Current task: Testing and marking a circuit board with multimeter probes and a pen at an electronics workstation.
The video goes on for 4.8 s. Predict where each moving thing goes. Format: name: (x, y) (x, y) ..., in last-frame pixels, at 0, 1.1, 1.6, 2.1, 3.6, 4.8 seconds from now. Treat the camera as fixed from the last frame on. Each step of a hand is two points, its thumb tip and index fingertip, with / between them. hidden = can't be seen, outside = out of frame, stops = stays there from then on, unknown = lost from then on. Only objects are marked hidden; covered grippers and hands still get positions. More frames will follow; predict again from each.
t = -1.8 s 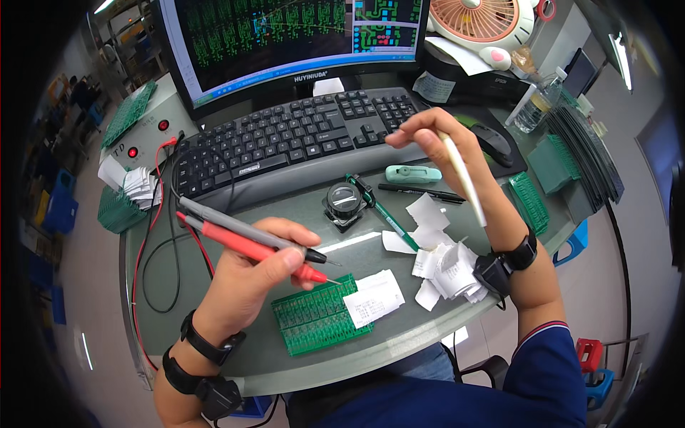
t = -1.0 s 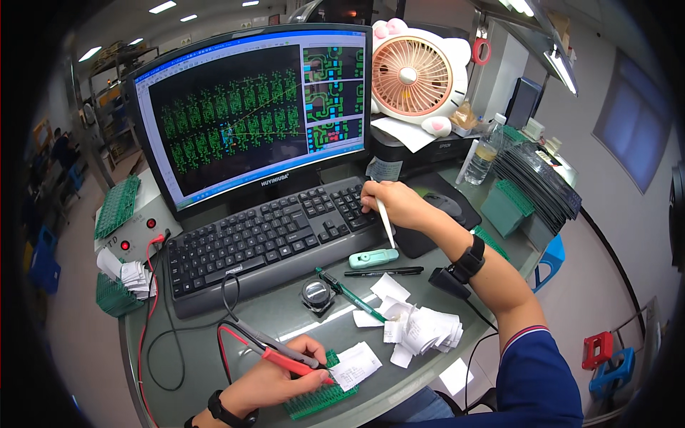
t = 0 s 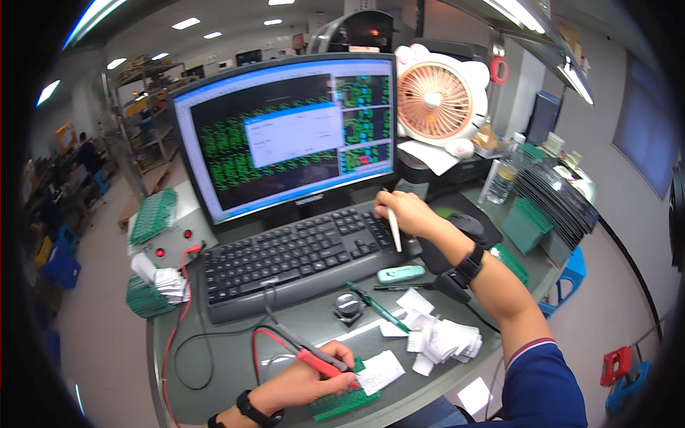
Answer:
red multimeter probe: (323, 367) (259, 315) (257, 313) (245, 311) (249, 344) (275, 373)
grey multimeter probe: (310, 348) (249, 298) (245, 296) (231, 295) (238, 331) (378, 335)
white and yellow craft knife: (394, 228) (392, 372) (372, 392) (341, 408) (435, 337) (385, 345)
green circuit board with paper label: (342, 396) (342, 396) (334, 393) (322, 397) (336, 399) (336, 399)
left hand: (357, 378)/(352, 369) (268, 303)/(282, 304) (264, 300)/(278, 300) (249, 294)/(268, 295) (266, 331)/(278, 329) (315, 377)/(315, 372)
right hand: (378, 208)/(383, 209) (372, 385)/(356, 354) (366, 403)/(343, 372) (338, 412)/(314, 387) (382, 360)/(363, 347) (345, 363)/(357, 350)

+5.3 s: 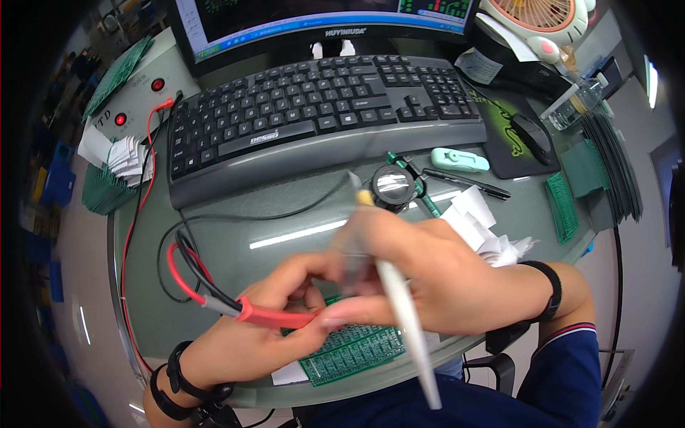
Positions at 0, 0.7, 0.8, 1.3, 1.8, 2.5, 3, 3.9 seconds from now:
red multimeter probe: (276, 318) (260, 281) (306, 270) (308, 228) (206, 291) (210, 296) (208, 317) (256, 351)
grey multimeter probe: (355, 251) (312, 227) (312, 227) (273, 247) (218, 275) (212, 260) (221, 282) (275, 305)
white and yellow craft knife: (400, 300) (496, 196) (509, 198) (531, 193) (502, 292) (447, 296) (491, 302) (428, 319)
black marker pen: (467, 183) (459, 180) (476, 180) (487, 163) (457, 262) (414, 266) (460, 280) (427, 309)
black marker cap: (436, 173) (436, 172) (450, 165) (469, 140) (365, 314) (332, 305) (303, 308) (326, 345)
left hand: (335, 325)/(336, 290) (317, 293)/(315, 296) (333, 285)/(304, 304) (320, 248)/(291, 257) (231, 286)/(272, 363) (274, 306)/(307, 333) (265, 352)/(298, 391) (310, 379)/(315, 391)
right hand: (342, 320)/(350, 263) (487, 195)/(489, 177) (497, 201)/(492, 176) (506, 200)/(500, 168) (431, 301)/(431, 274) (365, 312)/(384, 287) (422, 306)/(431, 289) (375, 331)/(393, 311)

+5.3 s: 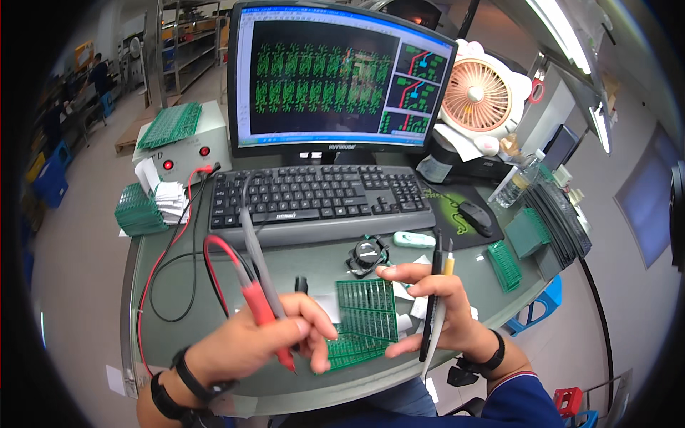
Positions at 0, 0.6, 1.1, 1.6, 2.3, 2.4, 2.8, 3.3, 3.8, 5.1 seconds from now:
red multimeter probe: (263, 316) (277, 308) (286, 367) (284, 309) (284, 302) (284, 301) (284, 302) (253, 280) (277, 335) (258, 332)
grey multimeter probe: (262, 267) (283, 274) (322, 394) (299, 280) (300, 275) (300, 274) (299, 274) (259, 247) (300, 313) (276, 322)
white and yellow craft knife: (438, 319) (428, 311) (444, 310) (482, 313) (396, 316) (395, 313) (402, 308) (400, 319) (436, 288) (433, 314)
black marker pen: (431, 297) (420, 290) (429, 297) (469, 300) (392, 313) (391, 310) (398, 304) (386, 312) (388, 267) (388, 253)
black marker cap: (301, 286) (276, 297) (255, 307) hidden hidden hidden hidden (264, 263) (311, 327) (367, 230)
green circuit board with paper label: (366, 310) (354, 294) (354, 293) (349, 318) (340, 320) (339, 320) (339, 322) (344, 337) stops
left hand: (309, 324)/(330, 336) (324, 314)/(311, 304) (314, 333)/(324, 325) (321, 312)/(309, 312) unknown
right hand: (387, 355)/(406, 294) (373, 332)/(385, 277) (412, 304)/(412, 297) (438, 313)/(413, 299) (353, 320)/(365, 308) (352, 316)/(365, 306) (356, 308)/(364, 296) (369, 313)/(358, 295) (379, 258)/(375, 268) (390, 315)/(379, 303)

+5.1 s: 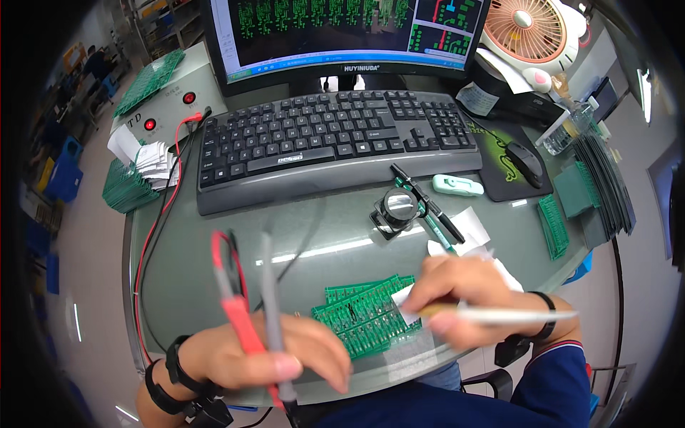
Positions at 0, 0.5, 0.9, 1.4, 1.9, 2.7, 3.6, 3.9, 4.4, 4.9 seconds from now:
red multimeter probe: (248, 337) (297, 372) (301, 377) (302, 377) (306, 372) (295, 356) (173, 259) (179, 254) (178, 257) (248, 318)
grey multimeter probe: (273, 321) (323, 342) (327, 347) (327, 348) (329, 342) (315, 334) (164, 242) (166, 238) (171, 239) (248, 289)
white and yellow craft knife: (492, 315) (426, 329) (432, 337) (432, 338) (456, 321) (522, 288) (389, 334) (557, 242) (545, 215) (539, 252)
green circuit board with paper label: (362, 316) (358, 319) (360, 319) (360, 317) (367, 317) (375, 320) (364, 323) (548, 197) (547, 227) (551, 226)
left hand: (295, 366)/(340, 389) (327, 390)/(361, 390) (331, 391)/(360, 389) (333, 389)/(363, 385) (337, 385)/(363, 385) (330, 372)/(354, 382) (168, 224)/(201, 210) (171, 218)/(201, 206) (167, 219)/(198, 207) (276, 295)/(295, 334)
right hand: (434, 310)/(419, 290) (384, 335)/(389, 318) (384, 338)/(397, 323) (388, 331)/(406, 320) (404, 329)/(412, 315) (486, 292)/(496, 285) (384, 345)/(379, 311) (532, 245)/(555, 223) (534, 223)/(546, 198) (503, 265)/(512, 212)

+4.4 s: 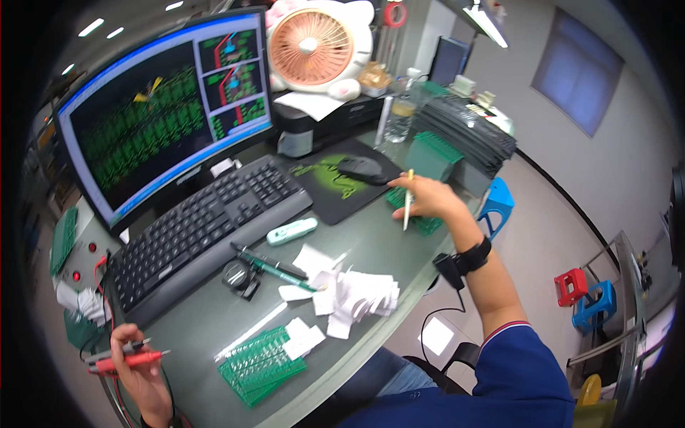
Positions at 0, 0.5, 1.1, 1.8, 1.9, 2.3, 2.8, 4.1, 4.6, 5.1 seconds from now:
red multimeter probe: (128, 362) (182, 387) (177, 373) (233, 361) (235, 362) (234, 362) (239, 357) (163, 318) (236, 393) (237, 393)
grey multimeter probe: (120, 351) (173, 368) (163, 354) (216, 340) (216, 341) (220, 343) (224, 337) (150, 302) (238, 372) (236, 369)
white and yellow craft knife: (408, 200) (355, 253) (281, 341) (321, 200) (319, 189) (303, 178) (292, 168) (332, 175) (319, 342) (355, 292)
left hand: (112, 338)/(126, 325) (188, 365)/(219, 391) (186, 354)/(216, 372) (266, 353)/(261, 345) (267, 354)/(261, 347) (265, 355)/(259, 349) (267, 352)/(265, 346) (167, 300)/(190, 297) (260, 389)/(293, 393) (261, 388)/(289, 390)
right hand: (399, 214)/(402, 185) (330, 279)/(315, 235) (279, 364)/(252, 331) (280, 183)/(277, 190) (286, 172)/(285, 176) (283, 168)/(288, 168) (274, 161)/(281, 159) (301, 170)/(301, 167) (314, 349)/(296, 341) (338, 295)/(323, 286)

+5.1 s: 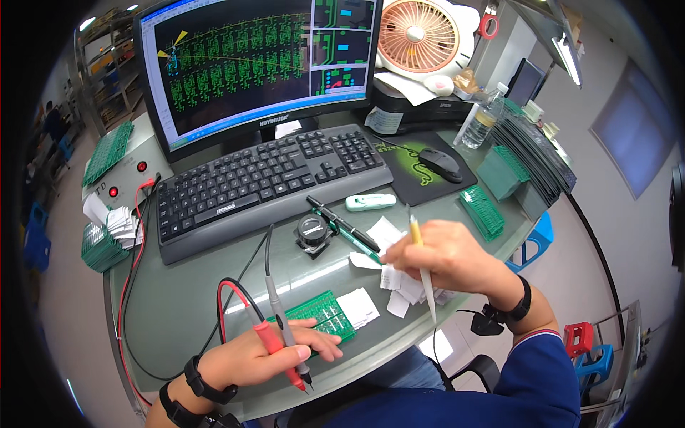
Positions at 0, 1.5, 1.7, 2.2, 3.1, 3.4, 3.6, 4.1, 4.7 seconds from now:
red multimeter probe: (277, 353) (172, 288) (246, 334) (187, 313) (199, 327) stops
grey multimeter probe: (285, 327) (175, 264) (260, 309) (300, 296) (311, 313) stops
white and yellow craft knife: (425, 274) (347, 318) (314, 304) (320, 292) (318, 311) stops
green circuit board with paper label: (316, 323) (293, 346) stops
left hand: (309, 352)/(334, 359) (182, 267)/(206, 305) (274, 333)/(278, 345) (222, 324)/(205, 307) (236, 336)/(219, 317) stops
right hand: (406, 274)/(397, 262) (328, 346)/(312, 313) (250, 305)/(243, 293) (280, 315)/(289, 305) (286, 337)/(294, 319) stops

